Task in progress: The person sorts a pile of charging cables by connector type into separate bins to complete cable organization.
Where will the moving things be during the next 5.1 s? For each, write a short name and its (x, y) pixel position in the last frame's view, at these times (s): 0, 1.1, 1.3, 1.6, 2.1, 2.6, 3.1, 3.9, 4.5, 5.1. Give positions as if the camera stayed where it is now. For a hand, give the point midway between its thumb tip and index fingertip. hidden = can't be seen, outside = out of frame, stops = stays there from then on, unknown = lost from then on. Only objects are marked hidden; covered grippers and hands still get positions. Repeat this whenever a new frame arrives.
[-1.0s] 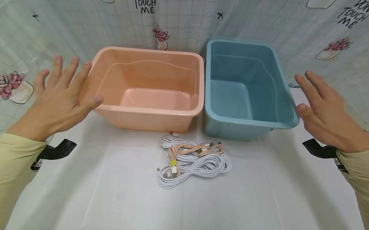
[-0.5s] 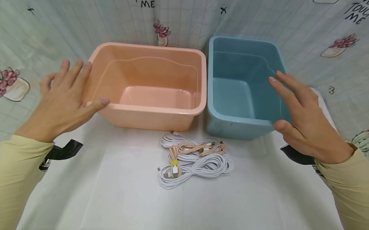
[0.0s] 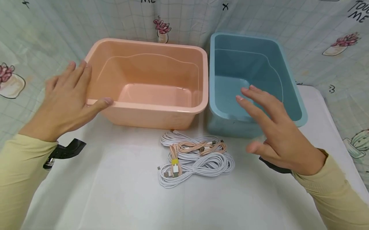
peach cable bundle with yellow tie: (175, 162) (175, 162) (175, 162) (175, 162) (175, 163) (176, 163) (179, 167) (184, 168) stops
right hand: (242, 126) (167, 163) (166, 161) (166, 162) (170, 163) (175, 162) (179, 166) (187, 168) (185, 170) (189, 171)

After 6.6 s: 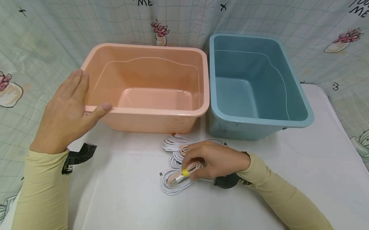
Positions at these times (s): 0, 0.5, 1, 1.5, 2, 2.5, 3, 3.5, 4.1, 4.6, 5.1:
peach cable bundle with yellow tie: (185, 172) (185, 167) (184, 160) (185, 159) (186, 156) (190, 150) (196, 130) (201, 94) (189, 66) (179, 55) (170, 57)
right hand: (187, 176) (186, 170) (183, 165) (183, 162) (183, 160) (186, 155) (192, 137) (199, 100) (187, 72) (178, 59) (168, 62)

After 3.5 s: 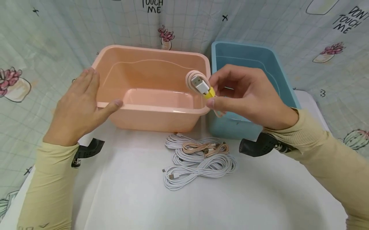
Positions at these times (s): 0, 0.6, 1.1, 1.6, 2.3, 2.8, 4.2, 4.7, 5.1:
peach cable bundle with yellow tie: (209, 93) (199, 69) (189, 59) (179, 60) (172, 68) (167, 72) (169, 104) hidden hidden
right hand: (208, 98) (197, 73) (188, 62) (177, 65) (171, 71) (165, 76) (164, 80) stops

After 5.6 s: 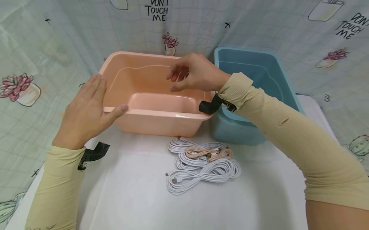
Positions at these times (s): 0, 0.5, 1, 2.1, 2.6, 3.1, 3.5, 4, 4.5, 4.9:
right hand: (169, 85) (174, 94) (183, 108) (198, 158) (200, 154) stops

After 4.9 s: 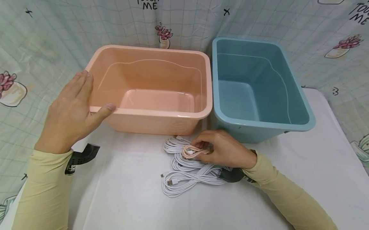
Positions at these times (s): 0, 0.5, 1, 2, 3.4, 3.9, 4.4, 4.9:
peach cable bundle with white plug: (196, 151) (197, 150) (197, 150) (195, 153) (200, 129) (198, 97) (190, 67) (177, 54)
right hand: (194, 152) (195, 151) (193, 152) (191, 155) (199, 129) (194, 100) (186, 71) (174, 57)

